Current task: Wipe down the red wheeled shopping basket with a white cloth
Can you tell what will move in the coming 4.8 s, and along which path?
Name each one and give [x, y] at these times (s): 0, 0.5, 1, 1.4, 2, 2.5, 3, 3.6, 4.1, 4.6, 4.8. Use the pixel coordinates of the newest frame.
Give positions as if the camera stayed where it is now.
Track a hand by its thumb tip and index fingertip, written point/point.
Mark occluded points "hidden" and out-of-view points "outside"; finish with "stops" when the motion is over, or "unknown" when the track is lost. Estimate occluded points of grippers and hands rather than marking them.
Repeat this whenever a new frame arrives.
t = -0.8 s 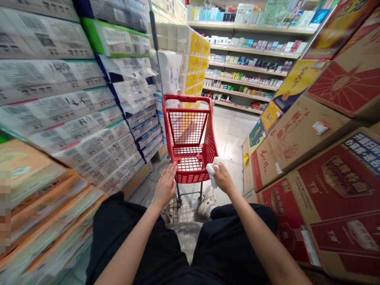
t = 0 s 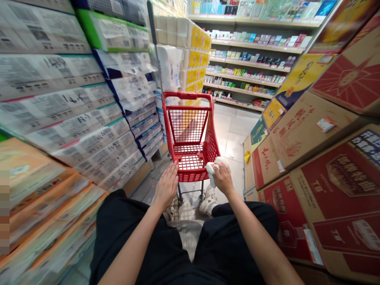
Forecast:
white cloth: [214, 169] [196, 172] [215, 169] [198, 173] [215, 169] [194, 174] [215, 168] [204, 172] [210, 171] [208, 171] [216, 167]
right hand: [211, 172]/[208, 166] [184, 174]/[183, 165] [214, 172]/[210, 166] [184, 175]/[184, 167] [215, 172]/[212, 166] [181, 177]/[179, 167] [215, 172]/[212, 165] [198, 176]/[193, 168] [199, 175]/[198, 165] [201, 175]/[197, 167] [217, 172]/[211, 166]

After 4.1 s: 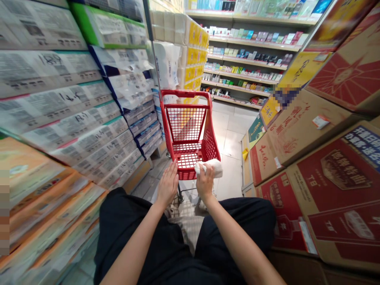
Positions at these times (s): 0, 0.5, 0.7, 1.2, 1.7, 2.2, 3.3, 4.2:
white cloth: [210, 168] [207, 168] [216, 165] [194, 171] [214, 164] [195, 171] [206, 168] [206, 169]
right hand: [199, 172]/[197, 163] [201, 172]/[196, 165] [216, 169]/[211, 163] [180, 174]/[179, 165] [215, 170]/[211, 161] [183, 175]/[180, 165] [200, 173]/[195, 165] [199, 173]/[194, 165]

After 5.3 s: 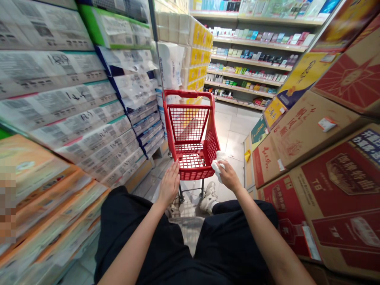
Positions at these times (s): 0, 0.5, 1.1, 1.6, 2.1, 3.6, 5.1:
white cloth: [219, 164] [195, 172] [217, 162] [198, 171] [216, 164] [217, 166] [197, 171]
right hand: [218, 171]/[212, 164] [182, 176]/[180, 165] [214, 172]/[211, 162] [187, 176]/[184, 166] [209, 171]/[207, 163] [214, 171]/[209, 164] [185, 175]/[183, 166]

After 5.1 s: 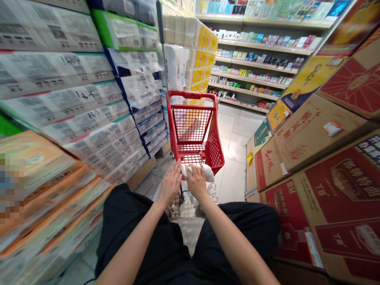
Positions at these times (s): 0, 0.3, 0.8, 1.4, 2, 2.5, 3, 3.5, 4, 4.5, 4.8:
white cloth: [199, 172] [221, 166] [198, 172] [219, 164] [202, 172] [217, 165] [203, 172] [216, 168] [217, 170] [203, 174] [207, 172]
right hand: [187, 175]/[185, 166] [218, 172]/[213, 165] [184, 174]/[182, 165] [217, 171]/[214, 164] [193, 175]/[188, 167] [213, 173]/[210, 164] [194, 175]/[190, 167] [207, 174]/[203, 165] [211, 173]/[206, 166] [191, 174]/[189, 166] [199, 174]/[195, 167]

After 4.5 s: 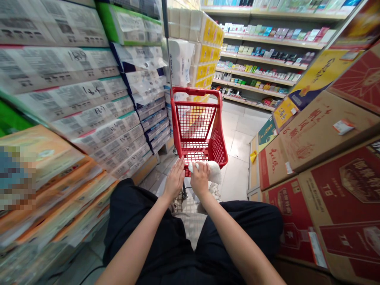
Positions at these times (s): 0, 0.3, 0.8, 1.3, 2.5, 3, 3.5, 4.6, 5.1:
red wheeled shopping basket: [198, 135] [198, 134] [197, 134] [197, 134] [201, 135] [206, 138] [212, 138] [209, 138] [208, 144]
white cloth: [206, 170] [210, 169] [218, 167] [212, 168] [202, 163] [186, 161] [188, 160] [210, 153] [208, 160]
left hand: [184, 172]/[186, 159] [183, 172]/[186, 159] [185, 172]/[187, 159] [184, 172]/[187, 159] [168, 152]/[166, 143] [166, 160]/[169, 152] [170, 158]/[173, 151] [170, 166]/[169, 155] [165, 182]/[164, 167]
right hand: [194, 171]/[192, 162] [202, 171]/[198, 164] [206, 170]/[202, 162] [204, 170]/[199, 164] [193, 170]/[191, 163] [172, 168]/[169, 161] [176, 166]/[172, 159] [209, 153]/[204, 148] [199, 164]/[197, 157]

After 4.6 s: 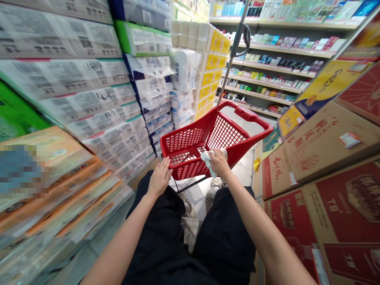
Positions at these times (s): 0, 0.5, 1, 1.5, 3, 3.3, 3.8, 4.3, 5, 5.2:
white cloth: [212, 159] [209, 166] [183, 175] [217, 162] [185, 175] [185, 176] [185, 175] [212, 165] [185, 176] [184, 175]
left hand: [172, 170]/[172, 159] [166, 186]/[166, 171] [166, 189]/[165, 173] [167, 189]/[167, 174] [163, 188]/[165, 174] stops
right hand: [211, 159]/[206, 154] [200, 170]/[198, 163] [168, 184]/[166, 174] [208, 167]/[205, 160] [169, 184]/[167, 174] [169, 184]/[167, 175] [174, 183]/[169, 174] [206, 170]/[202, 162] [167, 187]/[165, 175] [172, 184]/[166, 176]

